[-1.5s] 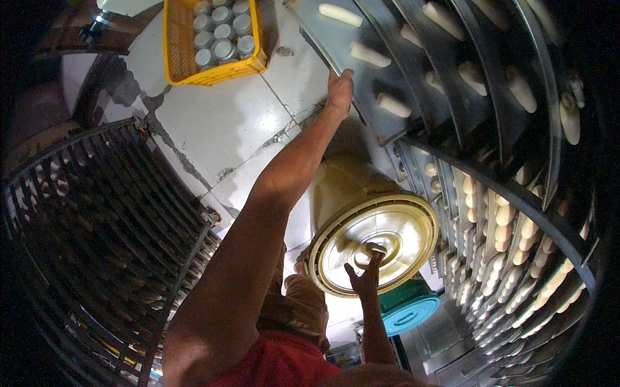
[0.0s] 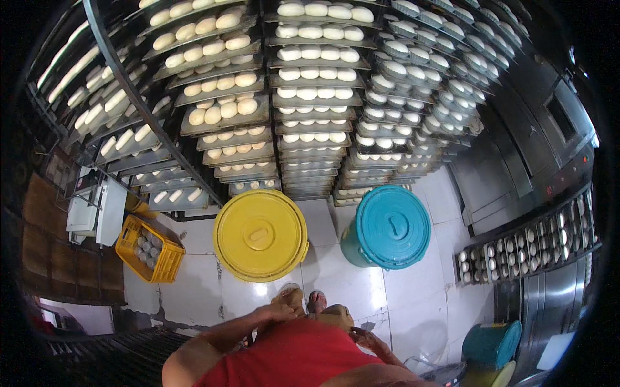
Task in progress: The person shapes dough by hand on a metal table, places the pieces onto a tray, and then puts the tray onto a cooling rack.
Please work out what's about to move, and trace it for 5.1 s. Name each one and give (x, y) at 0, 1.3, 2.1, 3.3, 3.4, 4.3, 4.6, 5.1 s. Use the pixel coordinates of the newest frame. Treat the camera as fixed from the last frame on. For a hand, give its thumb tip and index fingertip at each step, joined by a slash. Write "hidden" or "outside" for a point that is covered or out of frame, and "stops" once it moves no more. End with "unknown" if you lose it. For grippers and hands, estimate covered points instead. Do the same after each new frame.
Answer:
thin-framed eyeglasses: hidden hidden hidden hidden hidden (564, 315) (468, 316) (456, 305)
left hand: (294, 317)/(292, 319) (406, 349)/(397, 354) (431, 313)/(420, 310) unknown
right hand: (348, 337)/(343, 331) (377, 351)/(380, 346) (420, 330)/(421, 331) unknown

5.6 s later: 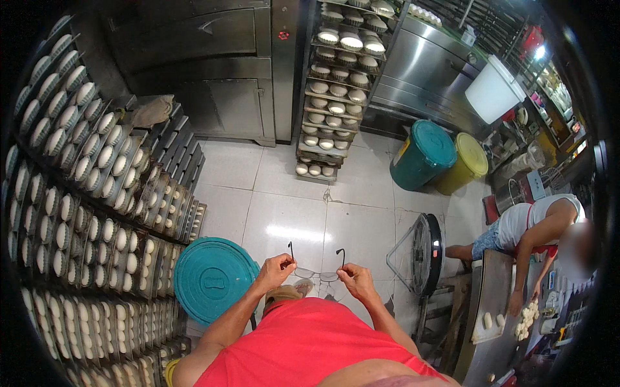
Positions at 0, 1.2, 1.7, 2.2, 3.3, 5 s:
thin-framed eyeglasses: (317, 275) (479, 378) hidden hidden hidden hidden
left hand: (295, 265)/(293, 265) outside/(423, 376) outside (502, 382)/(514, 381) (453, 369)/(455, 364) unknown

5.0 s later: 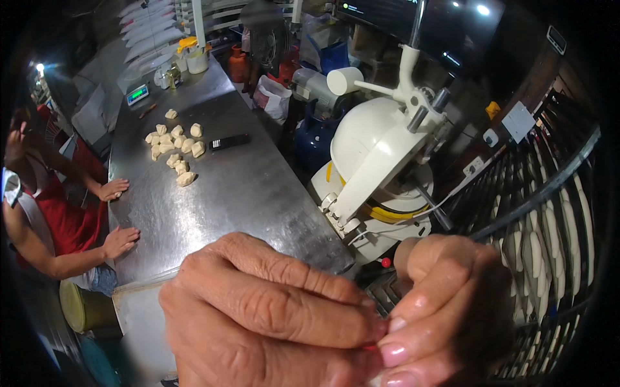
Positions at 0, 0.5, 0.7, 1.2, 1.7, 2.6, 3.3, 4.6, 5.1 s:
bitten piece of bread: (376, 378) hidden hidden hidden (280, 177) (264, 188) stops
dough piece: (186, 179) (186, 179) (186, 179) (186, 179) (186, 179) (172, 160) (220, 266) (241, 266) (247, 293)
dough piece: hidden hidden hidden hidden hidden hidden (263, 242) (273, 248) (299, 264)
left hand: (308, 341)/(317, 347) outside outside outside (251, 236)/(224, 188) (178, 176)/(174, 172) (235, 279)/(227, 268) (239, 283)/(227, 268) (253, 262)/(242, 248)
right hand: outside/(369, 386) outside (441, 386)/outside outside/(391, 383) (280, 180)/(284, 160) (281, 197)/(285, 187) (269, 249)/(261, 241) (279, 258)/(266, 241) (258, 258)/(253, 239)

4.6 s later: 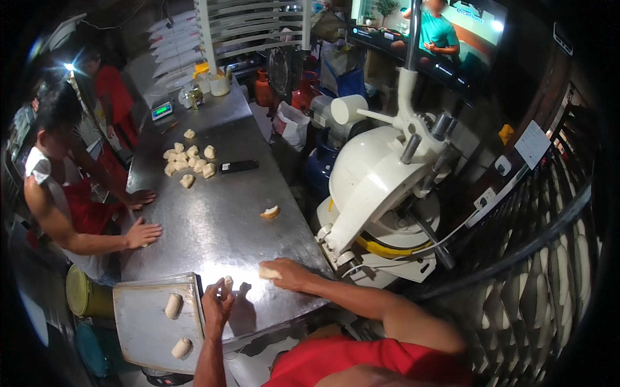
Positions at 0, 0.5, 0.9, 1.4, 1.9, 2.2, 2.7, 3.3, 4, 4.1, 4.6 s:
dough piece: (227, 284) (235, 314) (235, 316) (236, 318) (236, 319) (237, 318) (237, 312) (238, 310) stops
dough piece: (269, 273) (293, 292) (294, 292) (295, 293) (295, 294) (297, 292) (295, 293) (277, 284) (289, 292) (286, 290) (293, 290)
left hand: (232, 300)/(224, 284) (249, 283)/(240, 269) (250, 292)/(239, 277) (260, 305)/(244, 285) (243, 292)/(238, 283) (242, 285)/(232, 275) (244, 287)/(235, 285) (251, 294)/(237, 290) (254, 303)/(240, 299) (252, 298)/(241, 297) (254, 303)/(242, 302)
right hand: (274, 283)/(263, 265) (254, 280)/(252, 261) (256, 284)/(253, 264) (266, 295)/(262, 269) (265, 280)/(261, 269) (263, 280)/(260, 266) (260, 279)/(265, 271) (265, 285)/(273, 279) (277, 295)/(284, 286) (274, 295)/(283, 286) (279, 301)/(279, 284)

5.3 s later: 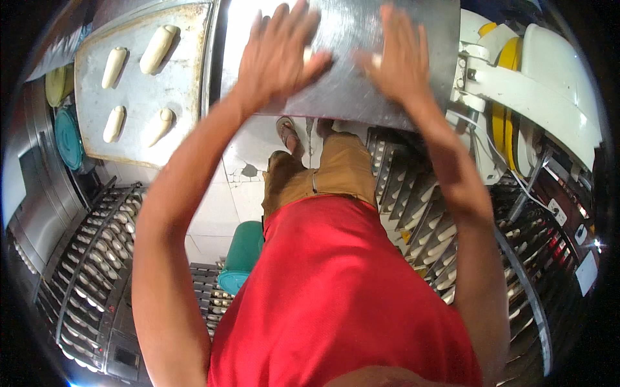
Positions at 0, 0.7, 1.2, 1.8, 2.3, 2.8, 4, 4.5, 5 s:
dough piece: (305, 56) (313, 43) (308, 55) (323, 43) (316, 48) (104, 108) hidden hidden (89, 130)
dough piece: (378, 61) (375, 64) (382, 69) (373, 63) (399, 55) (78, 76) hidden hidden (87, 81)
dough piece: (113, 67) (113, 67) (113, 67) (113, 67) (113, 67) (113, 67) outside (327, 31) (323, 5)
left hand: (327, 53)/(309, 10) (339, 42)/(307, 3) (320, 52)/(302, 23) (342, 53)/(318, 11) (302, 65)/(305, 44) (104, 116)/(97, 102) (247, 153)/(236, 140) (264, 159)/(253, 147) (221, 158)/(206, 146)
right hand: (356, 53)/(388, 13) (348, 70)/(372, 28) (350, 81)/(365, 46) (360, 70)/(372, 29) (404, 63)/(399, 40) (93, 70)/(83, 55) outside (330, 44)/outside (350, 14)/outside

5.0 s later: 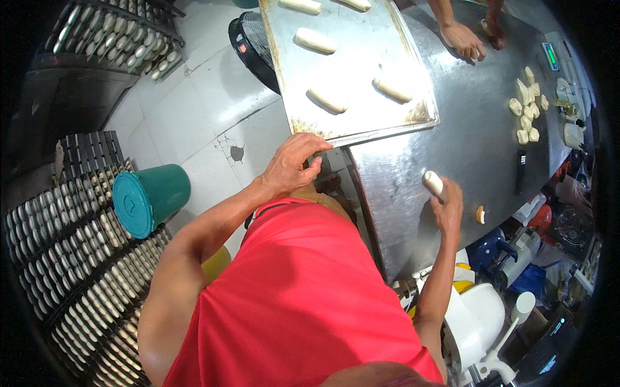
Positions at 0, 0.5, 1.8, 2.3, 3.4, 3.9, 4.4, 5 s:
metal baking tray with browned edges: (347, 60) (345, 61) (342, 67) (342, 67) (342, 67) (344, 61) (327, 61) (250, 188)
dough piece: (434, 184) (393, 47) (369, 36) stops
dough piece: (327, 99) (327, 99) (395, 189) hidden (357, 110) (333, 109) stops
dough piece: (392, 88) (392, 88) (428, 218) hidden (416, 114) (393, 96) stops
left hand: (317, 159)/(327, 147) (287, 132)/(295, 116) (384, 188)/(404, 177) (433, 188)/(447, 164) (342, 112)/(360, 101) (297, 96)/(283, 77) (273, 80)/(276, 85) (208, 268)/(217, 250)
right hand: (431, 197)/(444, 177) (399, 63)/(406, 51) (418, 226)/(434, 210) (437, 185)/(458, 184) (416, 126)/(424, 110) (420, 91)/(430, 92) (417, 67)/(417, 76) (436, 155)/(405, 130)

